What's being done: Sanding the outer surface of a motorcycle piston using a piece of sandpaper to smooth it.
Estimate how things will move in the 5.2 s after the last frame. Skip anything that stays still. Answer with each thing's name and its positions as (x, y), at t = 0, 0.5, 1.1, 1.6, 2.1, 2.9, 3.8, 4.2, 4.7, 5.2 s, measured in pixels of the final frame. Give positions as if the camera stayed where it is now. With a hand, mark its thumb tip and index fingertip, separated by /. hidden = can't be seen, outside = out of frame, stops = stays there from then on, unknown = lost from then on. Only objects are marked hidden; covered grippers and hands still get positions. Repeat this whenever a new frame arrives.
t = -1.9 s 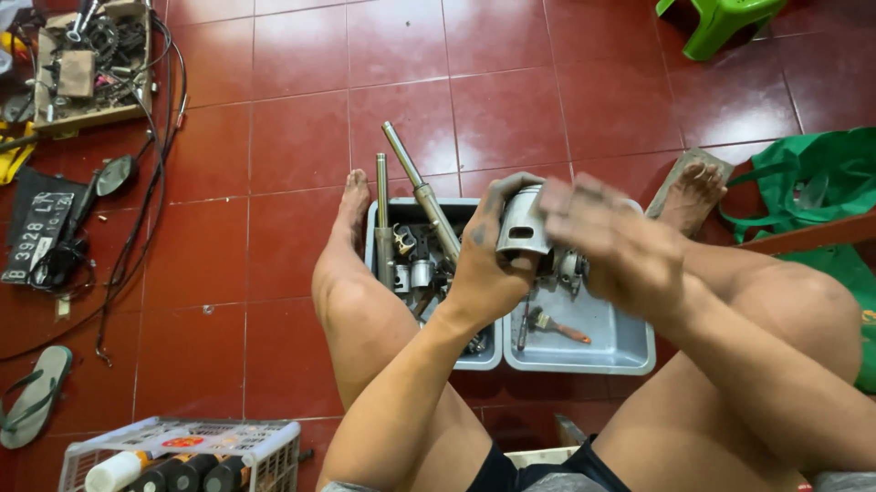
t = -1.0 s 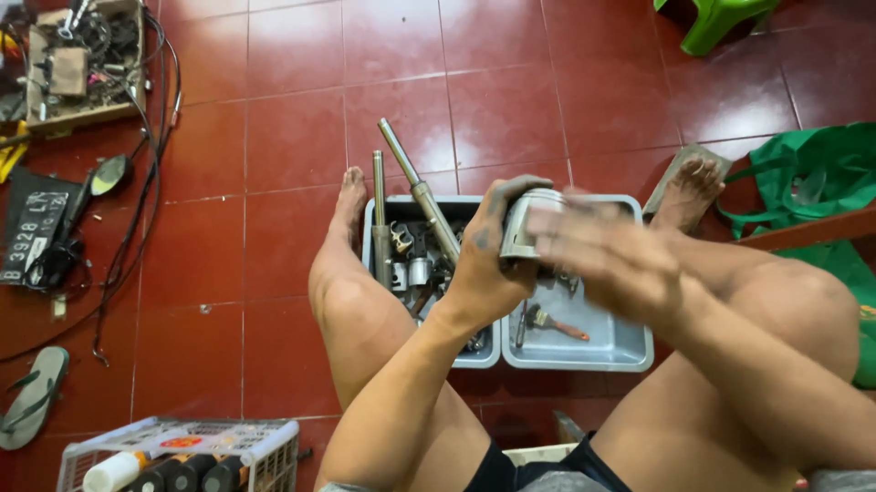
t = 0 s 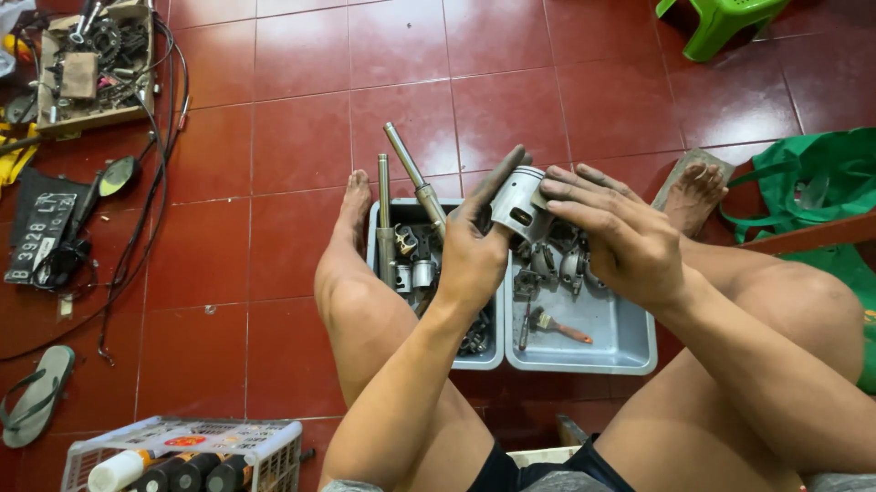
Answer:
silver motorcycle piston: (521, 202) (523, 212) (517, 212) (514, 214) (518, 215) (514, 223) (520, 211) (513, 208) (519, 209) (515, 217)
small piece of grey sandpaper: (542, 202) (525, 226) (506, 254) (509, 255) (513, 256) (532, 200) (515, 246) (523, 234) (530, 229) (537, 225)
left hand: (520, 208)/(521, 150) (533, 216)/(525, 158) (541, 208)/(524, 164) (530, 209)/(517, 172) (544, 213)/(521, 175) (539, 213)/(526, 177) (534, 210)/(515, 166) (540, 209)/(514, 157) (539, 206)/(517, 161) (550, 208)/(520, 165)
right hand: (584, 205)/(548, 204) (584, 228)/(541, 226) (553, 261)/(509, 272) (577, 209)/(537, 208) (569, 266)/(517, 277) (579, 219)/(536, 213) (566, 260)/(522, 259) (573, 234)/(528, 227) (556, 270)/(507, 261) (586, 224)/(540, 208)

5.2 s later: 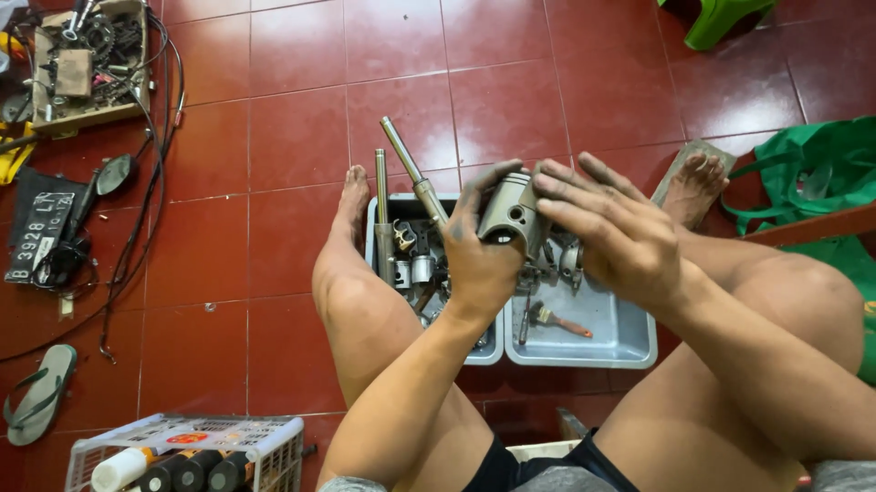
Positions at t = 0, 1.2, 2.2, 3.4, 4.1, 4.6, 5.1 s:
silver motorcycle piston: (512, 213) (494, 204) (504, 202) (500, 207) (510, 207) (511, 211) (520, 217)
small piece of grey sandpaper: (534, 221) hidden (506, 241) (520, 199) (518, 202) (516, 204) (513, 236)
left hand: (547, 204)/(517, 161) (500, 202)/(512, 162) (511, 212)/(528, 215) (524, 210)/(506, 177) (520, 209)/(505, 179) (525, 208)/(512, 172) (541, 222)/(513, 180)
right hand: (583, 220)/(537, 204) (566, 232)/(519, 226) (546, 246)/(507, 240) (546, 200)/(522, 190) (532, 226)/(505, 218) (545, 274)/(513, 190) (544, 322)/(500, 247)

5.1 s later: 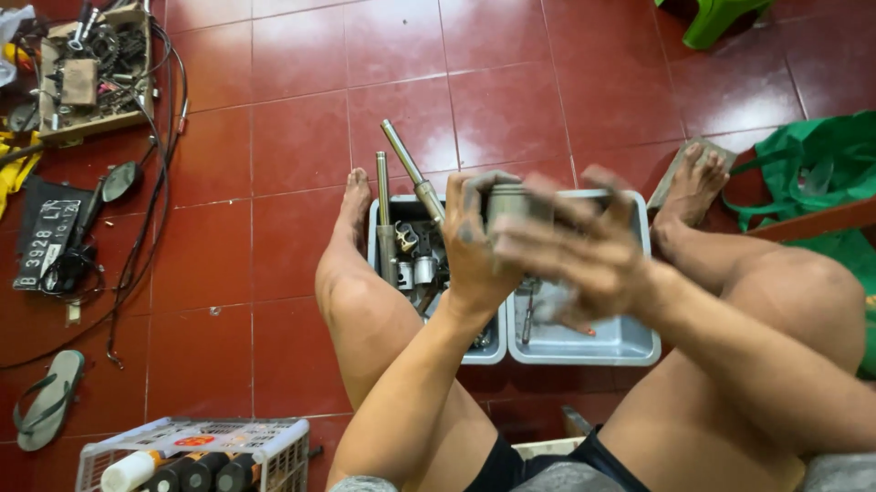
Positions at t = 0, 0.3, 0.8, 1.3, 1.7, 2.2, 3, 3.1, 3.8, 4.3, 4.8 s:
silver motorcycle piston: (516, 216) (504, 213) (493, 209) (477, 209) (483, 203) (496, 207) (515, 206) (510, 205) (515, 208) (507, 208) (506, 213)
small piece of grey sandpaper: (509, 235) (512, 232) (491, 239) (516, 207) (477, 239) (488, 239) (500, 236) (520, 205) (536, 216) (500, 223) (543, 201)
left hand: (536, 221)/(508, 180) (520, 210)/(497, 175) (522, 214)/(493, 177) (492, 197)/(494, 172) (486, 192)/(504, 164) (513, 211)/(486, 175) (539, 222)/(508, 170) (537, 214)/(504, 163) (536, 214)/(520, 159) (512, 218)/(495, 170) (532, 215)/(507, 164)
right hand: (541, 320)/(496, 246) (539, 318)/(503, 236) (523, 336)/(489, 245) (525, 294)/(503, 207) (506, 311)/(475, 250) (518, 321)/(490, 241) (531, 298)/(503, 242) (539, 270)/(509, 210) (544, 285)/(516, 199) (505, 253)/(497, 213) (567, 203)/(550, 202)

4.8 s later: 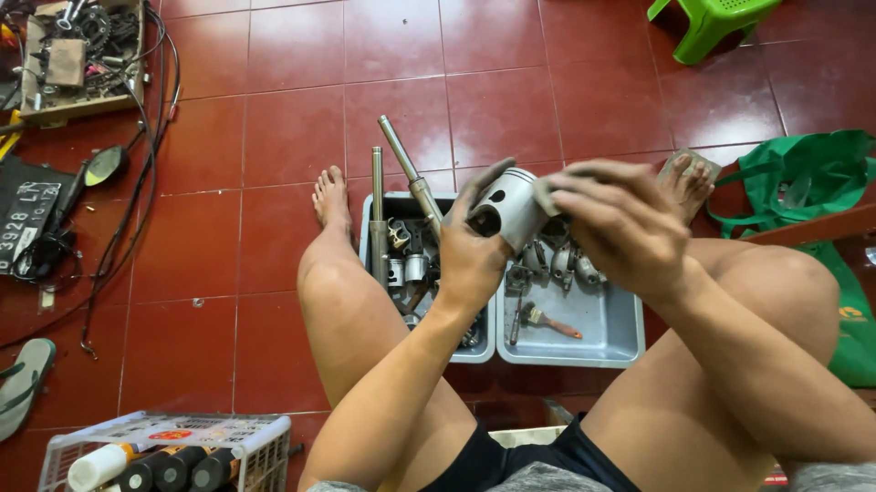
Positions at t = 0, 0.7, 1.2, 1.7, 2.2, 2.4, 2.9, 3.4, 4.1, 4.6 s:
silver motorcycle piston: (508, 208) (507, 200) (507, 199) (516, 203) (515, 187) (508, 191) (509, 187) (510, 189) (516, 189) (513, 200)
small piece of grey sandpaper: (546, 195) (548, 176) (549, 161) (526, 185) (505, 209) (532, 175) (511, 205) (510, 209) (507, 215) hidden
left hand: (534, 210)/(510, 158) (516, 210)/(505, 148) (514, 211)/(502, 147) (520, 219)/(518, 151) (535, 207)/(518, 147) (522, 195)/(510, 148) (517, 192)/(514, 162) (523, 187)/(520, 163) (531, 195)/(514, 147) (531, 210)/(515, 154)
right hand: (570, 199)/(554, 197) (561, 218)/(520, 196) (567, 206)/(524, 189) (552, 239)/(509, 223) (547, 231)/(503, 221) (563, 214)/(526, 193) (546, 233)/(505, 216) (556, 243)/(506, 211) (531, 255)/(497, 240) (557, 223)/(525, 202)

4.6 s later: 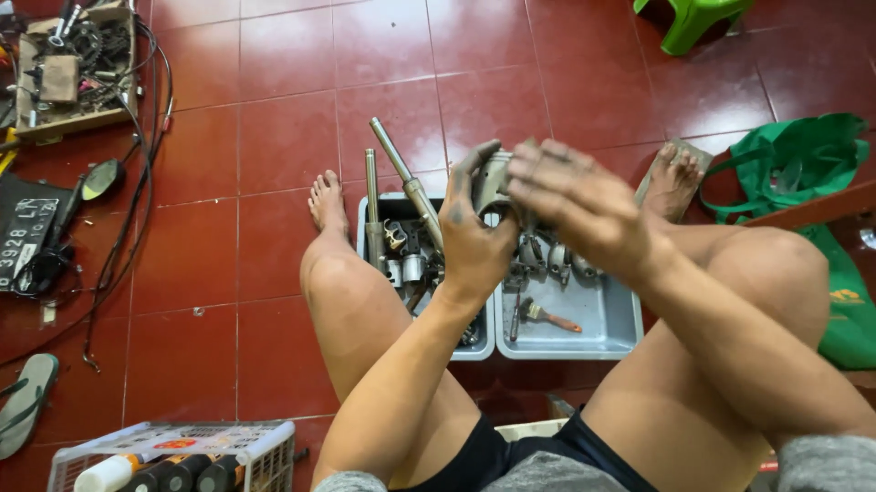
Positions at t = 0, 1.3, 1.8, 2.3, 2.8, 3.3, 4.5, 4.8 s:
silver motorcycle piston: (498, 187) (497, 177) (492, 175) (478, 176) (480, 183) (494, 188) (495, 209) (495, 208)
small piece of grey sandpaper: hidden hidden hidden (475, 216) (556, 153) hidden (506, 198) (504, 192)
left hand: (516, 196)/(498, 141) (500, 185)/(499, 155) (486, 187)/(498, 172) (477, 181)/(491, 164) (469, 180)/(480, 165) (496, 171)/(507, 163) (460, 173)/(497, 178) (465, 181)/(498, 180)
right hand: (539, 205)/(508, 186) (537, 210)/(497, 193) (546, 196)/(513, 177) (514, 239)/(478, 230) (574, 156)/(569, 131) (550, 181)/(536, 166) (514, 280)/(491, 201) (513, 270)/(489, 191)

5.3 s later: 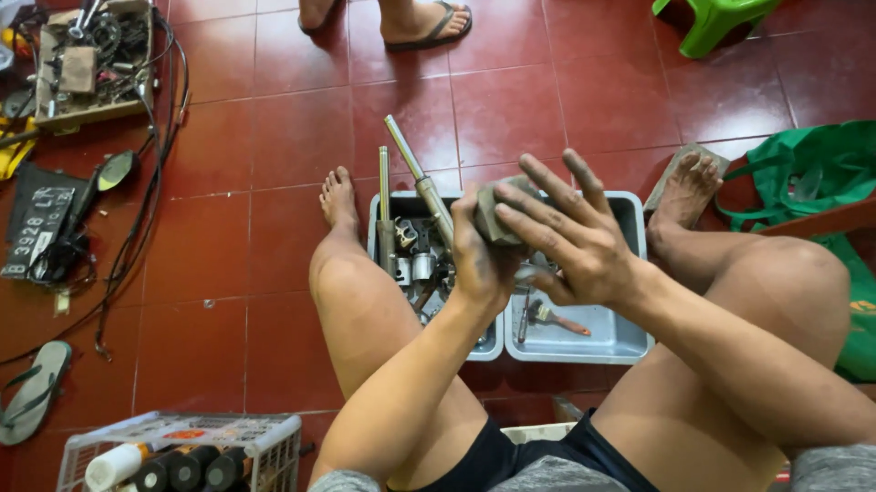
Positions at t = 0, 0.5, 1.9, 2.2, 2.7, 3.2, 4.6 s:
silver motorcycle piston: (504, 215) (494, 208) (500, 213) (484, 205) (500, 215) (478, 195) (541, 239)
small piece of grey sandpaper: (506, 209) (482, 239) (509, 204) (502, 193) (497, 205) (481, 217) hidden
left hand: (464, 181)/(507, 181) (451, 190)/(485, 183) (469, 192)/(495, 186) (444, 187)/(473, 172) (477, 185)/(510, 193) (434, 167)/(476, 168) (557, 227)/(549, 200)
right hand: (521, 283)/(495, 207) (512, 316)/(483, 240) (529, 280)/(509, 187) (528, 276)/(508, 189) (516, 295)/(502, 205) (507, 298)/(484, 224) (582, 237)/(575, 212)

